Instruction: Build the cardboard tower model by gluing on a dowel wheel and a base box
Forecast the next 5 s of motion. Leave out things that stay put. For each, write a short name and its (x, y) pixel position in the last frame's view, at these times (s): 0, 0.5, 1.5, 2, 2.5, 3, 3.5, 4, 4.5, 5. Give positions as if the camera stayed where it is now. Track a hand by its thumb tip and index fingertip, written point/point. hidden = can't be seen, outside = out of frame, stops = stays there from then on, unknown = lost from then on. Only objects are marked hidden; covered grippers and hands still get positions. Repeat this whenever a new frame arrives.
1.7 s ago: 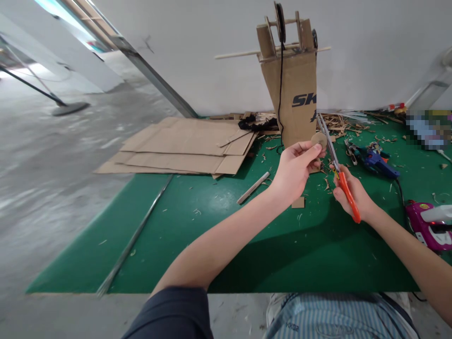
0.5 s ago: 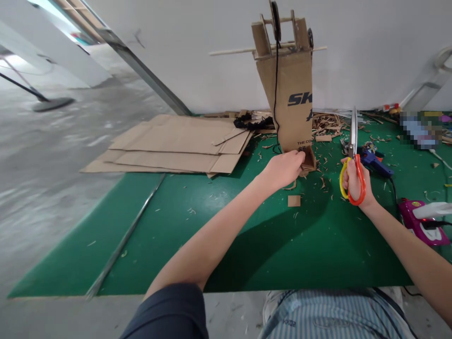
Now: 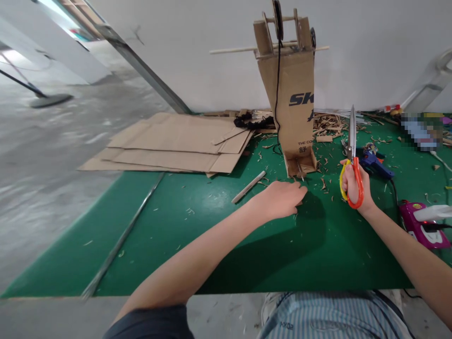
orange and yellow scissors: (352, 160) (350, 160) (334, 167) stops
small squarish cardboard piece: (294, 203) (294, 203) (294, 203) (294, 203) (294, 203) (294, 203) (306, 204) (309, 158) (315, 167) (315, 170)
short thin wooden stick: (302, 172) hidden hidden hidden (329, 180) (328, 173) (327, 171) (336, 168) (323, 173) (320, 175)
left hand: (293, 209)/(296, 203) (309, 185)/(302, 175) (329, 193)/(329, 190) (332, 192)/(330, 189) (330, 200)/(324, 198) (310, 189)/(311, 182) (304, 208)/(304, 200) (308, 156)/(311, 156) (316, 171)/(317, 169) (319, 173)/(321, 172)
right hand: (346, 165)/(340, 165) (337, 166)/(341, 162) (332, 186)/(325, 183) (336, 180)/(331, 182) (339, 179)/(335, 181) (335, 178)/(332, 176) (336, 178)/(330, 177) (341, 177)/(338, 173) (332, 182)/(326, 177) (331, 184)/(323, 178)

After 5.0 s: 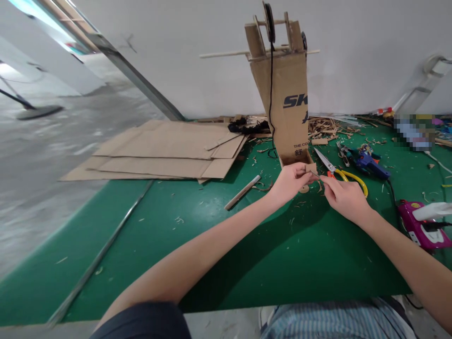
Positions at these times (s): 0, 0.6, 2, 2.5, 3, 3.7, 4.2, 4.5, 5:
left hand: (315, 173)/(317, 173) (310, 174)/(310, 178) (310, 176)/(316, 175) (310, 170)/(308, 176) (310, 174)/(314, 175) (311, 176)/(315, 175) (310, 176)/(314, 175) (309, 171)/(316, 166) (311, 173)/(317, 165)

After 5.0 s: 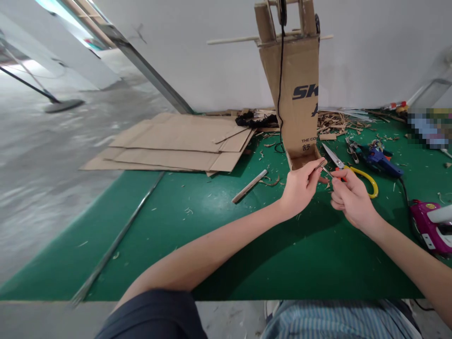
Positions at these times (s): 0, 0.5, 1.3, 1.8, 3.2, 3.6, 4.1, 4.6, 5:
small squarish cardboard piece: (322, 164) (321, 163) (324, 162) (325, 165) (326, 165) (330, 167) (336, 170) (337, 168) (330, 173)
short thin wooden stick: (328, 171) (325, 171) (330, 170) (331, 171) (331, 171) (333, 172) (336, 169) stops
left hand: (320, 169)/(326, 160) (319, 168)/(325, 166) (321, 170)/(328, 156) (324, 173)/(330, 158) (326, 177)/(330, 158) (329, 182)/(334, 161) (333, 189)/(337, 165) (322, 164)/(323, 154) (331, 176)/(326, 175)
right hand: (332, 177)/(333, 179) (338, 182)/(328, 176) (333, 175)/(337, 175) (337, 182)/(331, 178) (335, 174)/(338, 176) (334, 175)/(340, 177) (334, 174)/(342, 179) (341, 170)/(349, 176) (347, 169)/(341, 168)

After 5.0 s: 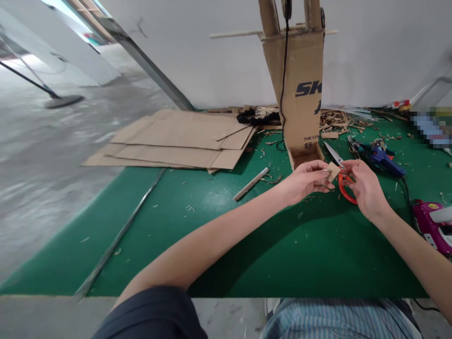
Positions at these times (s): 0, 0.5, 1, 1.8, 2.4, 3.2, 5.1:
orange and yellow scissors: (342, 164) (342, 164) (342, 164) (344, 166) (351, 147) (343, 169) hidden
small squarish cardboard piece: (333, 171) (336, 173) (334, 169) (338, 169) (315, 144) (309, 138) (320, 148)
left hand: (334, 174)/(329, 174) (331, 176)/(337, 176) (333, 177)/(337, 173) (340, 174)/(338, 166) (318, 147)/(316, 139) (310, 138)/(301, 134) (324, 148)/(312, 148)
right hand: (350, 168)/(343, 167) (337, 178)/(336, 178) (335, 176)/(337, 176) (356, 186)/(356, 174) (341, 176)/(348, 151) (336, 190)/(335, 165) unknown

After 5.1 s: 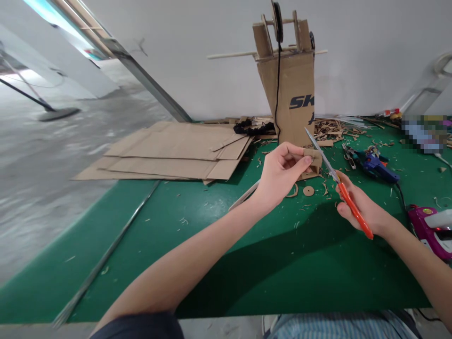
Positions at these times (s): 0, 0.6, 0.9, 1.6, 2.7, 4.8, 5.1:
left hand: (317, 158)/(306, 158) (311, 156)/(303, 152) (307, 150)/(298, 148) (313, 157)/(297, 150) (312, 158)/(303, 152) (317, 161)/(309, 163) (317, 162)/(310, 164)

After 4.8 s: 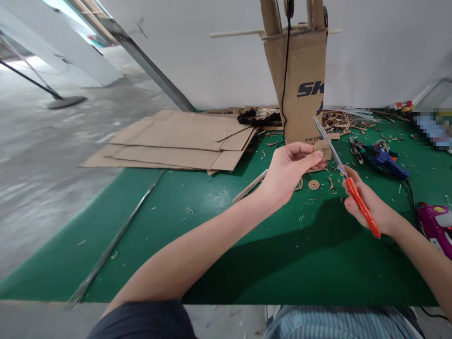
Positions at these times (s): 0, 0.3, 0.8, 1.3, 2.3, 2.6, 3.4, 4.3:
left hand: (328, 152)/(319, 155) (327, 153)/(320, 156) (327, 156)/(320, 157) (325, 157)/(319, 157) (320, 154)/(322, 147) (323, 153)/(324, 148) (322, 154)/(325, 151) (320, 154)/(300, 143)

